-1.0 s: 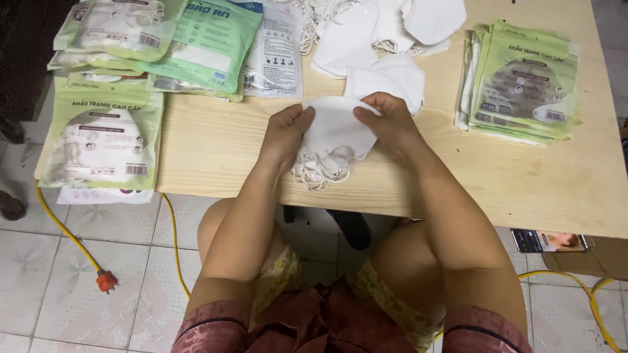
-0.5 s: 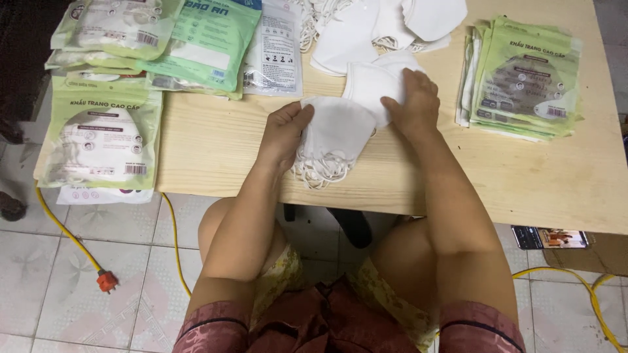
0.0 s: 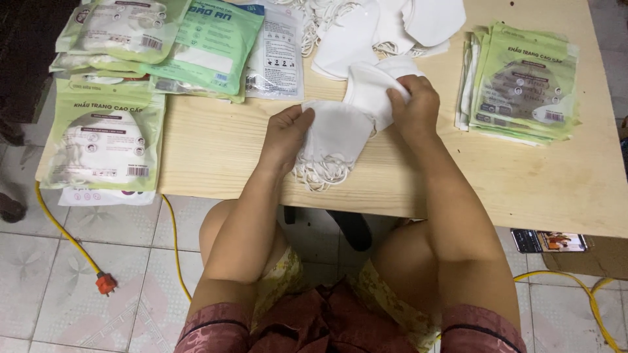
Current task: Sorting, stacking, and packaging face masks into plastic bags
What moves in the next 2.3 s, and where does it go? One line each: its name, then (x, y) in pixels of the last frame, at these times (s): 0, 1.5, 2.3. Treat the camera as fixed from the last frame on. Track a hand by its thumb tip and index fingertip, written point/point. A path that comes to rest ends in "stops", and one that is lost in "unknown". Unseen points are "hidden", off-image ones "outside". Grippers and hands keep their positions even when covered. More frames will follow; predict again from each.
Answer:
white folded face mask: (374, 92) (341, 131) (338, 131)
right hand: (392, 89)/(397, 83) (361, 109)/(362, 110) (390, 105)/(392, 100)

